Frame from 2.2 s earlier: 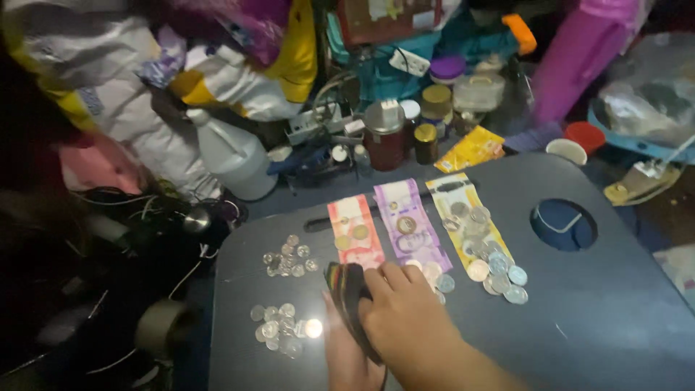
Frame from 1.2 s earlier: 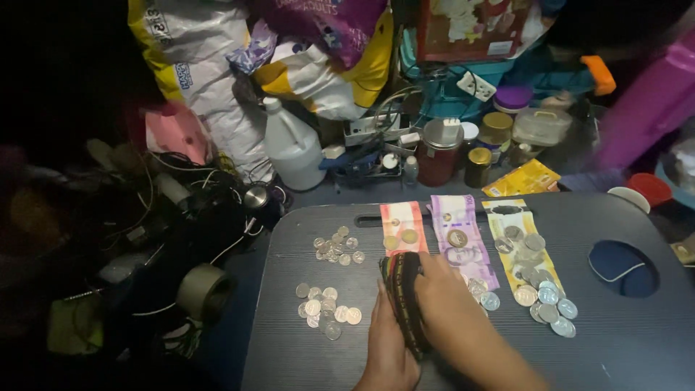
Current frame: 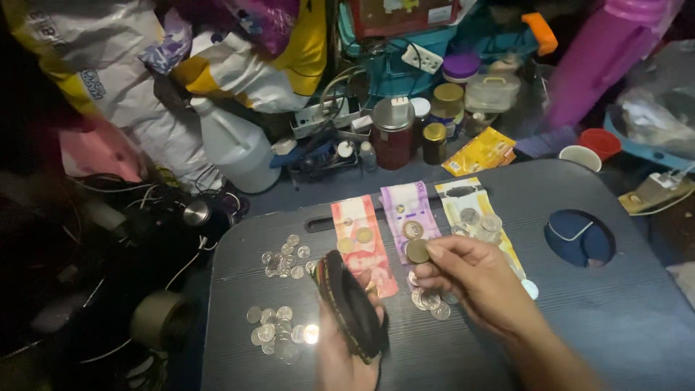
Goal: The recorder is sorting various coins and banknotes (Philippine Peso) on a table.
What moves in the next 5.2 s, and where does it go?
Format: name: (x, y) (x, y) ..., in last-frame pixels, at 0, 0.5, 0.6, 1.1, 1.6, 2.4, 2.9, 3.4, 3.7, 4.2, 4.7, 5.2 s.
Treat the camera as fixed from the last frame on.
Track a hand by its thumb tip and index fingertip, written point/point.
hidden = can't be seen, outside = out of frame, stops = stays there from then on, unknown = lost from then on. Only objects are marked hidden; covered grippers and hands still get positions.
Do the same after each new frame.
black striped coin purse: (349, 305) (347, 307) (343, 305) (318, 297) (317, 296) (325, 296) (341, 308) (348, 306) (340, 299) (325, 296) (315, 296) (318, 299)
gold coin: (417, 251) (465, 222) (461, 223) (398, 270) (379, 280) (383, 284) stops
gold coin: hidden hidden hidden hidden hidden hidden hidden hidden (410, 270) (404, 269) (350, 282) hidden
left hand: (318, 296)/(351, 273) (316, 295)/(348, 274) (315, 295)/(349, 273) (302, 292)/(326, 270) (299, 292)/(325, 269) (297, 291)/(329, 264) (316, 288)/(352, 268) (315, 294)/(350, 275) (305, 291)/(340, 271) (298, 289)/(325, 270) stops
right hand: (439, 249)/(423, 252) (481, 219)/(469, 207) (478, 220)/(468, 207) (416, 268)/(400, 255) (385, 285)/(385, 278) (392, 282)/(390, 265) (351, 318)/(343, 297) (355, 321)/(355, 304) (421, 264)/(416, 268) (419, 264)/(411, 260) (348, 279)/(353, 272) (347, 275)/(352, 270)

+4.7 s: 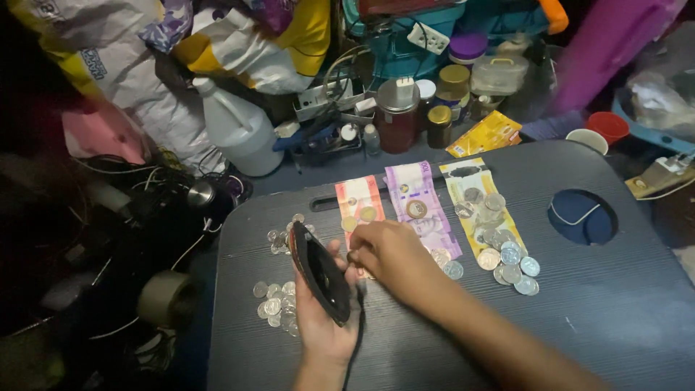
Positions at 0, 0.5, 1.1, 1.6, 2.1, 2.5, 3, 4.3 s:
black striped coin purse: (319, 273) (323, 275) (350, 279) (369, 298) (339, 285) (315, 280) (317, 280) (325, 256)
gold coin: hidden hidden hidden hidden (385, 266) (387, 248) (371, 254) hidden
left hand: (297, 262)/(333, 246) (299, 263)/(331, 246) (319, 271)/(356, 246) (332, 278)/(375, 257) (303, 265)/(350, 246) (291, 265)/(309, 243) (292, 267)/(311, 244) (321, 269)/(348, 246)
right hand: (352, 256)/(357, 249) (352, 252)/(356, 248) (358, 297)/(358, 279) (373, 307)/(360, 283) (394, 271)/(398, 269) (396, 252)/(399, 249) (371, 252)/(380, 248) (346, 278)/(330, 259)

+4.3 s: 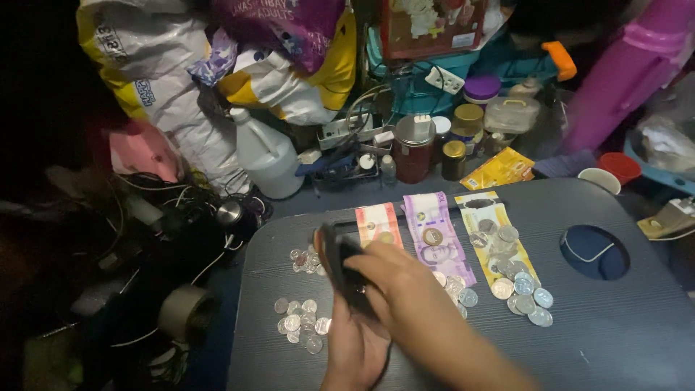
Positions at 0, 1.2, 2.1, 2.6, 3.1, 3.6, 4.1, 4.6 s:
black striped coin purse: (344, 269) (351, 274) (348, 271) (344, 273) (346, 272) (353, 270) (358, 274) (366, 281)
silver coin: hidden (386, 266) (456, 251) (469, 240) (512, 213) (503, 212) stops
left hand: (340, 282)/(366, 261) (326, 277)/(344, 258) (330, 281)/(346, 265) (327, 284)/(342, 269) (330, 283)/(345, 265) (334, 280)/(351, 261) (343, 280)/(363, 261) (350, 279)/(368, 259)
right hand: (368, 289)/(353, 270) (401, 259)/(388, 259) (466, 256)/(459, 238) (483, 248)/(477, 234) (519, 212)/(522, 208) (505, 209)/(511, 203) (379, 300)/(373, 285) (385, 291)/(374, 274)

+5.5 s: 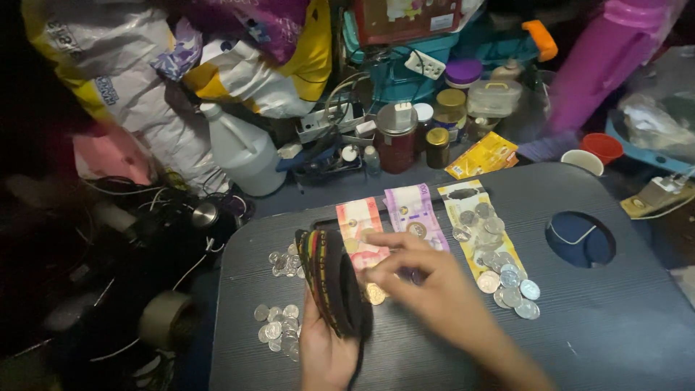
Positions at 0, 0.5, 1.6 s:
black striped coin purse: (330, 281) (331, 280) (389, 302)
left hand: (309, 289)/(331, 268) (311, 287)/(333, 268) (353, 288)/(371, 270)
right hand: (376, 280)/(373, 275) (402, 252)/(388, 261) (308, 253)/(313, 244)

